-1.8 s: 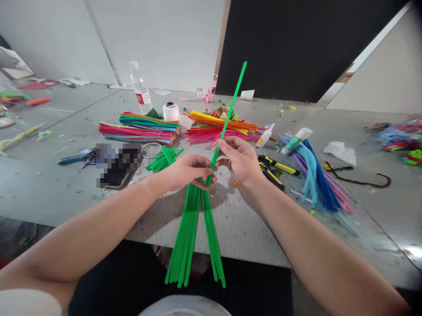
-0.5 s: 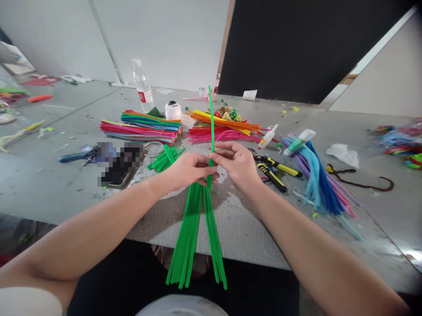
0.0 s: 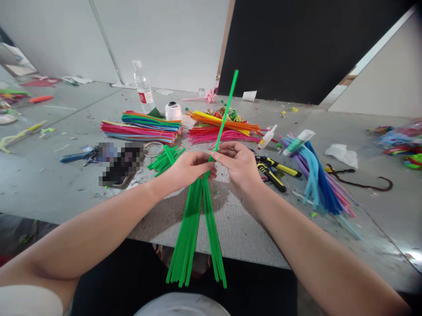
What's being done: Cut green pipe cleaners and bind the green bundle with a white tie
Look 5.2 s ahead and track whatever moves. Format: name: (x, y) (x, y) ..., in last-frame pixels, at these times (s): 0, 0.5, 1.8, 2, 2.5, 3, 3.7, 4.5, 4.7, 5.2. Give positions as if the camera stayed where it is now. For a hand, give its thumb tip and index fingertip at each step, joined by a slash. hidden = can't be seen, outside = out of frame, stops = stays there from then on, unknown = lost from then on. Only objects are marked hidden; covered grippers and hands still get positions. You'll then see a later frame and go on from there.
yellow and black snips: (272, 169) (272, 169) (272, 169) (272, 169) (272, 169) (268, 160) (237, 148) (225, 154) (224, 156) (222, 159)
green pipe cleaner: (223, 126) (225, 131) (225, 131) (227, 128) (220, 120) (215, 120) (251, 83) (258, 106) (258, 108) (256, 115)
left hand: (217, 165)/(216, 167) (213, 154)/(213, 163) (214, 156)/(210, 164) (214, 156)/(211, 165) (209, 149)/(214, 157) (207, 144)/(209, 152) (205, 149)/(208, 152) (207, 154)/(207, 163) stops
right hand: (209, 154)/(220, 148) (209, 153)/(218, 149) (209, 152)/(218, 149) (209, 151)/(218, 150) (254, 156)/(263, 151) (268, 171)/(273, 163) (246, 167)/(239, 150) (239, 172)/(232, 159) (237, 173)/(231, 162) (235, 177)/(227, 168)

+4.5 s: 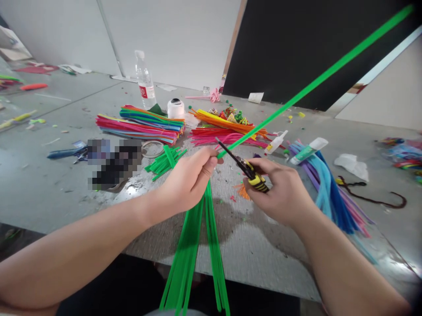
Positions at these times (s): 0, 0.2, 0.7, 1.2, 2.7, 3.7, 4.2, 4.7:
yellow and black snips: (248, 170) (244, 171) (239, 174) (241, 175) (230, 128) (246, 127) (242, 132) hidden
green pipe cleaner: (284, 109) (283, 111) (279, 119) (258, 118) (232, 152) (221, 141) stops
left hand: (215, 161)/(213, 171) (215, 160)/(213, 171) (215, 159)/(215, 169) (216, 161)/(212, 173) (205, 149)/(208, 154) (216, 160)/(224, 166) stops
right hand: (247, 182)/(241, 166) (245, 183)/(239, 169) (242, 187)/(234, 175) (242, 186)/(239, 178) (231, 143)/(232, 141) (214, 145)/(225, 145) (216, 146)/(225, 152) (218, 146)/(227, 150)

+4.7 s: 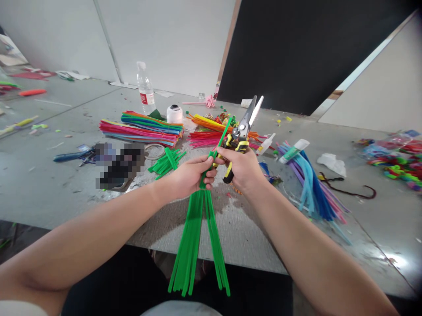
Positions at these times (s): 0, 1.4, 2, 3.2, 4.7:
yellow and black snips: (241, 136) (243, 170) (233, 173) (243, 172) (257, 172)
green pipe cleaner: (220, 144) (227, 140) (228, 143) (198, 163) (196, 162)
left hand: (215, 157)/(222, 164) (213, 159)/(216, 163) (212, 162)/(214, 172) (203, 152)/(208, 158) (200, 151)/(201, 153)
right hand: (216, 147)/(223, 151) (236, 178)/(241, 176) (231, 180)/(240, 183) (236, 182)/(249, 171) (206, 171)/(200, 173)

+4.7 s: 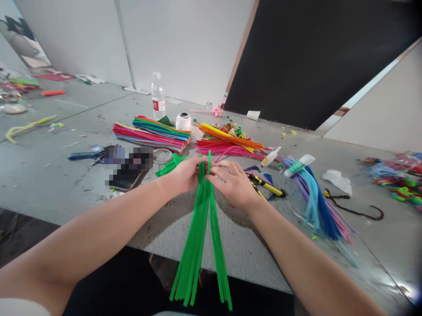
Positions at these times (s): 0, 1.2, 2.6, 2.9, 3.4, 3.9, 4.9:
yellow and black snips: (262, 183) (262, 183) (262, 183) (255, 184) (256, 171) (255, 164) (247, 173)
green pipe cleaner: (203, 170) (207, 170) (207, 165) (207, 163) (210, 161) (211, 160) (213, 167)
left hand: (208, 159)/(209, 161) (212, 163)/(216, 163) (213, 162)/(218, 164) (213, 161)/(218, 163) (216, 158)/(220, 165) (218, 159)/(217, 166) (220, 163)/(224, 170)
right hand: (212, 180)/(206, 181) (207, 189)/(209, 184) (212, 183)/(219, 173) (248, 199)/(257, 186) (256, 181)/(262, 180) (258, 175)/(254, 165) (242, 179)/(246, 177)

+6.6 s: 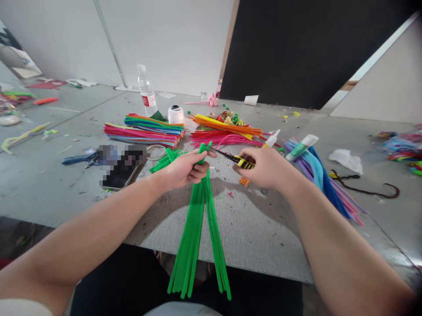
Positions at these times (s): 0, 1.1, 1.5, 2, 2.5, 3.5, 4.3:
green pipe cleaner: (202, 156) (204, 159) (203, 159) (201, 165) (201, 164) (202, 162) (202, 160)
left hand: (208, 152)/(212, 157) (211, 155)/(211, 163) (207, 147)/(215, 161) (212, 158)/(217, 164) stops
right hand: (236, 168)/(240, 166) (234, 168)/(238, 167) (233, 169)/(240, 168) (237, 170)/(241, 168) (235, 170)/(239, 168) (235, 169)/(240, 170) (224, 170)/(242, 168)

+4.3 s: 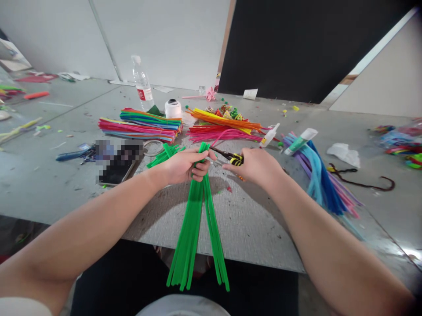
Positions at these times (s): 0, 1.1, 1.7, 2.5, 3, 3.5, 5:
yellow and black snips: (233, 159) (248, 160) stops
green pipe cleaner: (201, 154) (211, 168) (220, 167) (168, 160) (169, 154) stops
short green pipe cleaner piece: hidden (216, 165) (225, 152) (274, 161) (282, 167) stops
left hand: (211, 152)/(213, 160) (219, 174)/(215, 181) (219, 168)/(214, 178) (173, 151)/(168, 149) (192, 185)/(199, 182) (193, 197)/(196, 191) (197, 215)/(206, 177)
right hand: (223, 165)/(241, 163) (222, 163)/(225, 162) (242, 138)/(248, 139) (226, 172)/(236, 160) (207, 186)/(201, 170) (200, 213)/(197, 179) (193, 259)/(182, 204)

